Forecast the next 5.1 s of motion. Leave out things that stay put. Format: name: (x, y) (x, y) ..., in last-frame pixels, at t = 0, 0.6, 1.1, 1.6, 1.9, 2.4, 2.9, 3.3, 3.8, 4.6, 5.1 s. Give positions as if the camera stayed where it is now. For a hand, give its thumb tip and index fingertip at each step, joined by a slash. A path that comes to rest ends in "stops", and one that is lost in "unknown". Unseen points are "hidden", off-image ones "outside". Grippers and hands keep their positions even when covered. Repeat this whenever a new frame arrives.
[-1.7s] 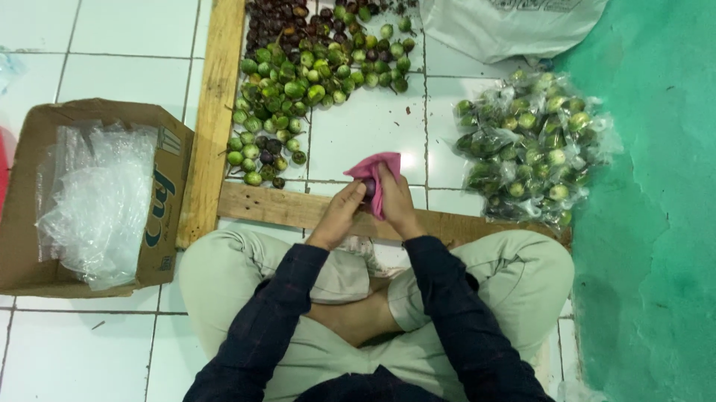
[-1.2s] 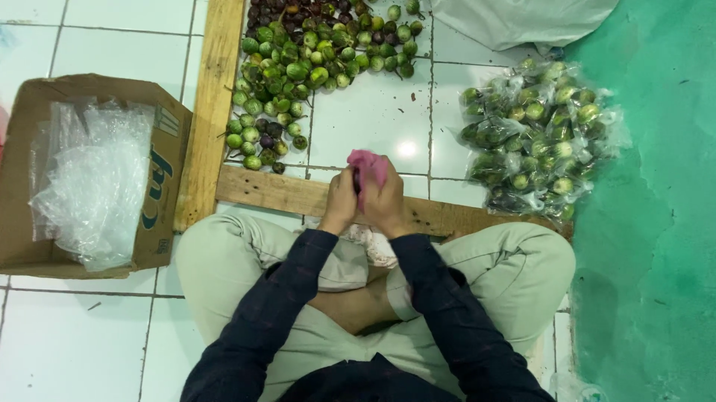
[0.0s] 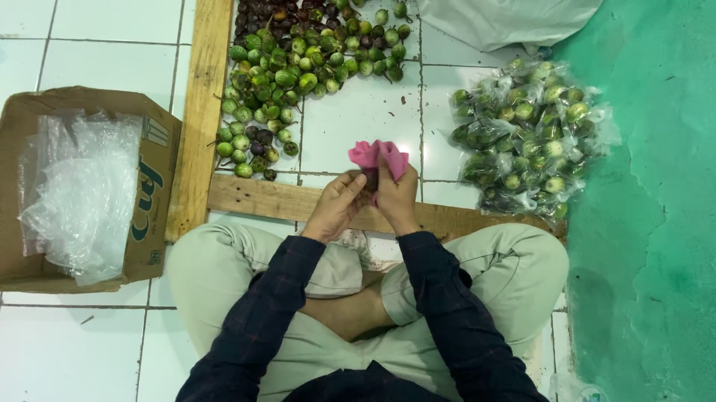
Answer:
pink cloth: (378, 157) (366, 170) (355, 179) (386, 166) (375, 169) (360, 166) (397, 173) (413, 165) (413, 168) (361, 188) (377, 176)
round purple-green eggplant: (370, 179) (320, 159) (336, 163) (352, 167) (355, 168) (342, 171) (345, 160) (363, 168) stops
small dark purple eggplant: (257, 147) (257, 147) (257, 147) (257, 147) (257, 147) (257, 147) (257, 147) (257, 147) (257, 147) (273, 148) (283, 149)
left hand: (363, 175)/(370, 177) (332, 157)/(321, 152) (335, 169)/(362, 190) (346, 167)/(343, 150) (362, 175)/(353, 155) (359, 172)/(354, 165) (356, 165)/(342, 150) (371, 173)/(363, 159) (317, 160)/(307, 150) (257, 151)/(253, 158) (280, 151)/(281, 137)
right hand: (378, 156)/(369, 169) (370, 174)/(359, 194) (342, 178)/(346, 176) (396, 158)/(375, 172) (376, 167)/(359, 196) (351, 177)/(341, 156) (392, 156)/(387, 183) (429, 146)/(424, 161) (433, 149)/(415, 154) (358, 177)/(357, 171) (388, 168)/(377, 165)

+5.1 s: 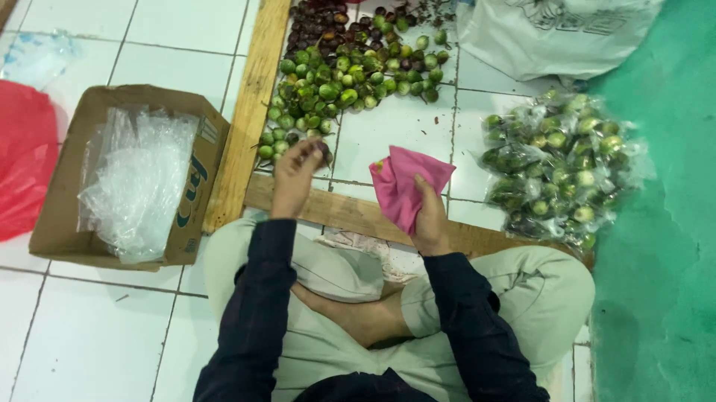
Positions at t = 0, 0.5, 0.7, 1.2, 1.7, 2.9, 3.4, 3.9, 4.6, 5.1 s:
pink cloth: (406, 183) (379, 195) (385, 193) (385, 191) (384, 187) (385, 185) (404, 184) (383, 205) (419, 208) (367, 229)
small dark purple eggplant: (320, 151) (338, 166) (346, 172) (366, 189) (366, 186) (376, 182) (375, 193) (378, 209) (382, 233) (370, 217)
left hand: (318, 151)/(320, 139) (373, 199)/(375, 196) (378, 198)/(378, 191) (390, 204)/(379, 179) (385, 204)/(373, 171) (373, 186)/(374, 172) (378, 195)/(379, 182) (375, 209)/(375, 196) (391, 235)/(387, 209) (363, 202)/(362, 194)
right hand: (418, 176)/(408, 172) (375, 196)/(373, 195) (389, 194)/(385, 200) (384, 190)/(376, 196) (381, 200)/(384, 181) (368, 197)/(381, 154) (401, 193)/(392, 181) (386, 209)/(385, 190) (406, 193)/(405, 191) (375, 241)/(373, 202)

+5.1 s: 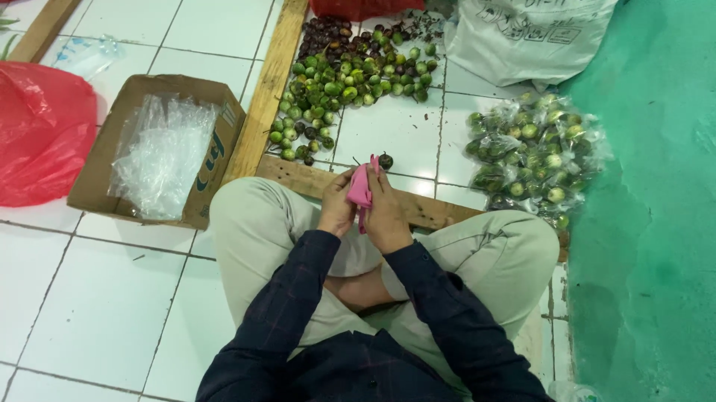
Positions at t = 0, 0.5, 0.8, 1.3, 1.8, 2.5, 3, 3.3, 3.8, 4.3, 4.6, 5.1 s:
pink cloth: (361, 188) (418, 170) (433, 164) (424, 165) (422, 164) (384, 178) (411, 148) (379, 170) (391, 165) (386, 165) (389, 162) (385, 189)
small dark purple eggplant: (365, 183) (357, 175) (369, 168) (381, 179) stops
small dark purple eggplant: (309, 160) (309, 160) (309, 160) (309, 160) hidden hidden (375, 162) (376, 163) (377, 165) (378, 166) (378, 163) (380, 170)
left hand: (360, 175)/(359, 170) (366, 180)/(360, 171) (371, 176)/(366, 166) (342, 169)/(331, 167) (304, 159)/(301, 167) (374, 176)/(380, 183) (368, 159)/(372, 162) (373, 170)/(378, 172) (378, 166)/(382, 159) (377, 169)/(379, 170) (378, 170)/(379, 170) (378, 175)/(377, 165)
right hand: (369, 199)/(368, 163) (415, 164)/(410, 156) (439, 156)/(432, 152) (433, 161)/(427, 157) (429, 156)/(423, 153) (384, 172)/(381, 174) (410, 145)/(411, 141) (383, 171)/(377, 156) (398, 165)/(397, 149) (371, 164)/(378, 160) (391, 160)/(384, 157) (377, 180)/(382, 191)

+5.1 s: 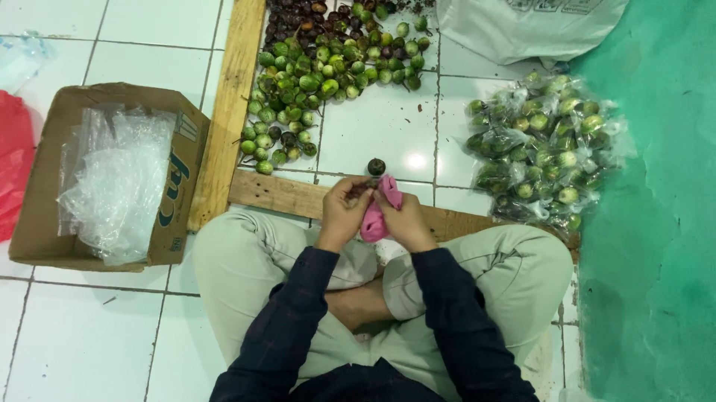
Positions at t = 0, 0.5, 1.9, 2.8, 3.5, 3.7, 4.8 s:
pink cloth: (380, 208) (418, 190) (292, 180) stops
small clear plastic bag: hidden hidden hidden hidden (138, 126) (200, 132) (391, 143)
left hand: (371, 191)/(369, 179) (367, 192)/(363, 183) (300, 199)/(290, 193) (170, 162)/(136, 145) (153, 139)/(157, 140) (202, 141)/(202, 134) (380, 143)/(389, 135)
right hand: (370, 195)/(376, 204) (398, 175)/(400, 175) (329, 239)/(327, 225) (204, 193)/(202, 182) (224, 174)/(247, 142) (239, 175)/(245, 140) (395, 143)/(393, 132)

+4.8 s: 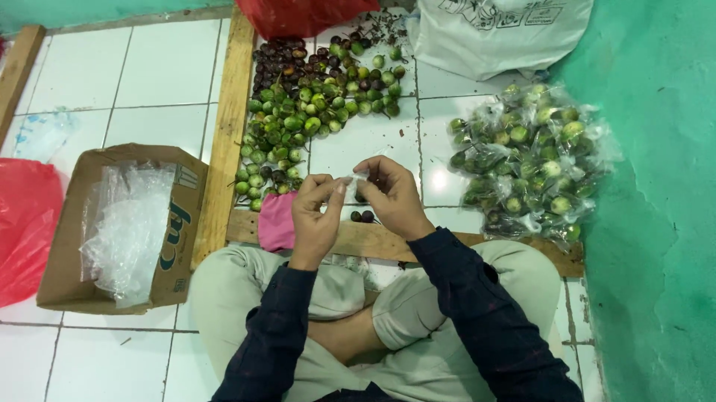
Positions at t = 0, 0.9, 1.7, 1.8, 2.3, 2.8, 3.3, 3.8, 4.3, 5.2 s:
round purple-green eggplant: (364, 195) (364, 195) (364, 195) (364, 196) (365, 196) (365, 196) (377, 184) (334, 198) (349, 204) hidden
small clear plastic bag: (354, 184) (316, 186) (323, 201) (323, 199) (334, 191) (321, 194) (313, 196) (327, 198) stops
left hand: (341, 186)/(349, 178) (327, 216)/(330, 210) (321, 227)/(316, 205) (315, 222)/(312, 205) (327, 206)/(327, 204) (303, 199)/(303, 192) (304, 202)/(304, 196) (318, 205)/(321, 199) (329, 207)/(335, 200) (320, 203)/(317, 190)
right hand: (359, 183)/(355, 173) (343, 201)/(343, 204) (343, 195)/(352, 169) (339, 200)/(344, 175) (347, 201)/(349, 178) (357, 202)/(358, 189) (382, 182)/(380, 183) (341, 196)/(341, 193) (344, 202)/(341, 192) (366, 184)/(363, 176)

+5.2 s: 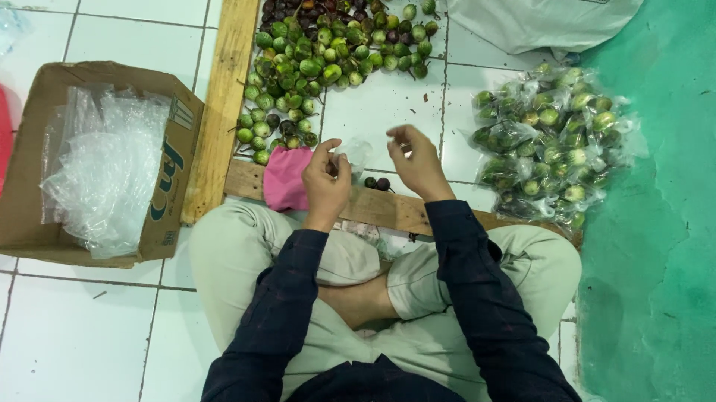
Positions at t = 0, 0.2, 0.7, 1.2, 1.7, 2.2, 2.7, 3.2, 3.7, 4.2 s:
small dark purple eggplant: (383, 184) (382, 183) (392, 142) hidden hidden hidden hidden hidden hidden hidden
small dark purple eggplant: (370, 183) (370, 183) (370, 183) (370, 183) (370, 183) (381, 170) (345, 156) hidden hidden hidden
small clear plastic bag: (352, 157) (352, 157) (352, 161) (363, 162) (356, 162) (359, 165) (348, 162) (353, 165) (361, 170) (358, 170)
left hand: (340, 159)/(340, 144) (339, 159)/(337, 146) (337, 158)/(334, 152) (356, 164)/(358, 160) (339, 158)/(343, 154) (341, 157)/(341, 156) (333, 151)/(337, 153) (344, 168)/(343, 159) (353, 166)/(353, 158) (343, 171)/(342, 159)
right hand: (392, 144)/(390, 135) (387, 184)/(381, 172) (391, 145)/(387, 139) (368, 167)/(370, 152) (403, 144)/(397, 139) (379, 168)/(387, 160) (352, 159)/(354, 150) (362, 154)/(356, 147) (374, 168)/(369, 153) (372, 173)/(363, 154)

